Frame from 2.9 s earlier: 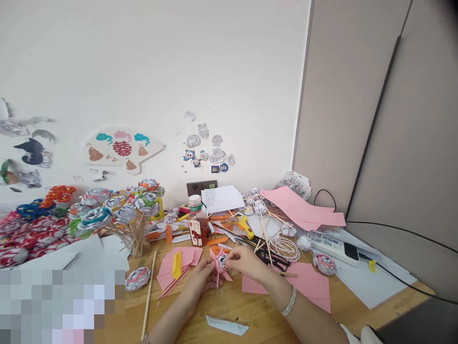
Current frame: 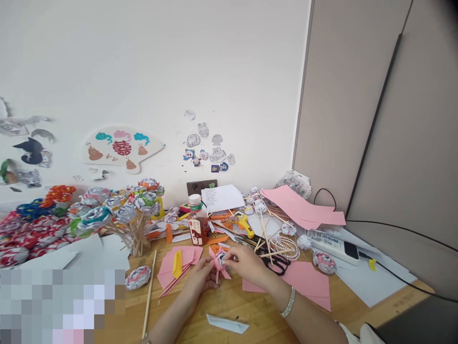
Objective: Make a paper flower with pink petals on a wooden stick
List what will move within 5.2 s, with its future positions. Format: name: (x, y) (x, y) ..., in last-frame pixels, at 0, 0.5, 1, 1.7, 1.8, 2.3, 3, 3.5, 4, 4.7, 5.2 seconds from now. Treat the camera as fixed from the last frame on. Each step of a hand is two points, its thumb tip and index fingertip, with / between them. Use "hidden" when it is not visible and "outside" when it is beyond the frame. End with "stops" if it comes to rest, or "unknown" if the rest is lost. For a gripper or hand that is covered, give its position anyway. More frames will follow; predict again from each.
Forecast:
thin wooden stick: (259, 256) (259, 259) (259, 259) (262, 265) (262, 265) (262, 264) (262, 266) (261, 266) (262, 266) (261, 261) (259, 259)
right hand: (227, 263)/(224, 265) (226, 265)/(223, 265) (227, 267)/(225, 268) (227, 265)/(228, 274) (227, 265)/(228, 273) (226, 262)/(227, 268) (223, 266)/(226, 269) (225, 267)/(227, 273) (223, 268)/(228, 274) (227, 264)/(227, 269) (228, 260)/(228, 268)

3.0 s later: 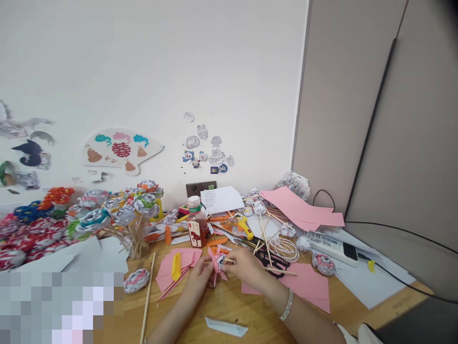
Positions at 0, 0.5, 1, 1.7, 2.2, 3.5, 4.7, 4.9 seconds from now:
right hand: (222, 268)/(225, 271) (225, 269)/(226, 275) (222, 270)/(228, 276) (226, 266)/(227, 271) (228, 262)/(227, 270) (228, 263)/(229, 269) (225, 262)/(225, 264) (224, 259)/(222, 261)

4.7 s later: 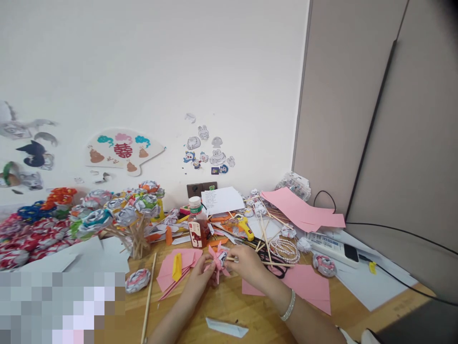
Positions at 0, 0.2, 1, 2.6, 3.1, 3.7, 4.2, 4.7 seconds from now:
right hand: (226, 263)/(225, 265) (224, 260)/(222, 262) (225, 261)/(222, 265) (230, 250)/(230, 255) (229, 252)/(225, 254) (228, 258)/(228, 263) (228, 264)/(235, 268) (228, 263)/(230, 266)

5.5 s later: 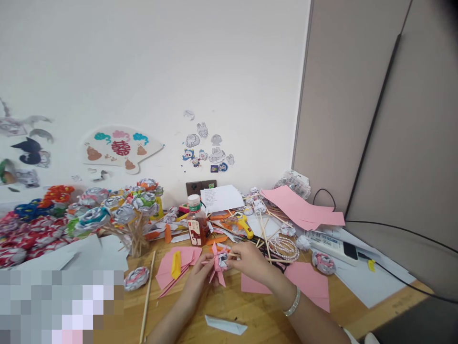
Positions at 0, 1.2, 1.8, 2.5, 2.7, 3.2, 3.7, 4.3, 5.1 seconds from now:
right hand: (229, 262)/(230, 265) (230, 261)/(230, 268) (230, 267)/(236, 276) (229, 271)/(236, 273) (229, 269)/(236, 272) (231, 264)/(235, 272) (229, 271)/(237, 271) stops

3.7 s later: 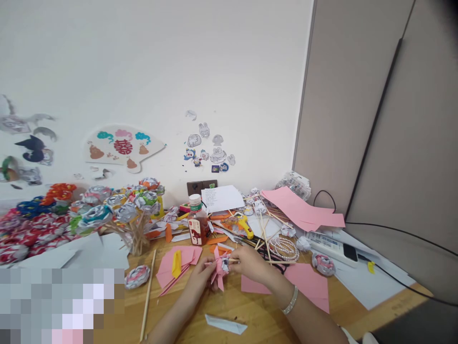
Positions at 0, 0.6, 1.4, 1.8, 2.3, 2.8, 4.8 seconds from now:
left hand: (220, 260)/(218, 267) (220, 261)/(221, 267) (220, 260)/(220, 266) (220, 259)/(221, 265) (218, 258)/(217, 261) (217, 258)/(219, 254) (220, 261)/(221, 258)
right hand: (229, 270)/(237, 271) (229, 270)/(237, 272) (229, 270)/(239, 273) (228, 270)/(239, 272) (226, 270)/(225, 257) (224, 262)/(228, 253) (226, 266)/(232, 274)

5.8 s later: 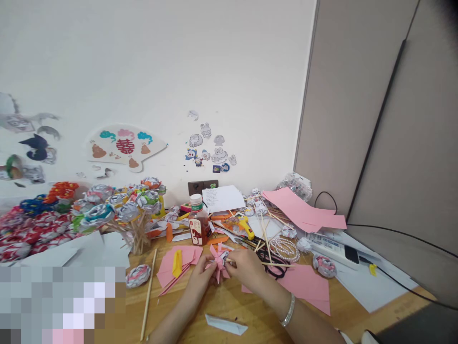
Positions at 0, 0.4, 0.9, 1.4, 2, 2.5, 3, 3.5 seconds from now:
left hand: (220, 261)/(219, 261) (220, 260)/(220, 263) (220, 259)/(219, 262) (220, 260)/(221, 263) (216, 258)/(218, 248) (217, 255)/(217, 255) (218, 256)/(216, 258) (220, 257)/(218, 259)
right hand: (229, 263)/(229, 270) (226, 269)/(232, 274) (226, 268)/(233, 277) (226, 268)/(231, 274) (230, 251)/(227, 252) (230, 255)/(226, 254) (229, 254)/(228, 258) (231, 254)/(231, 257)

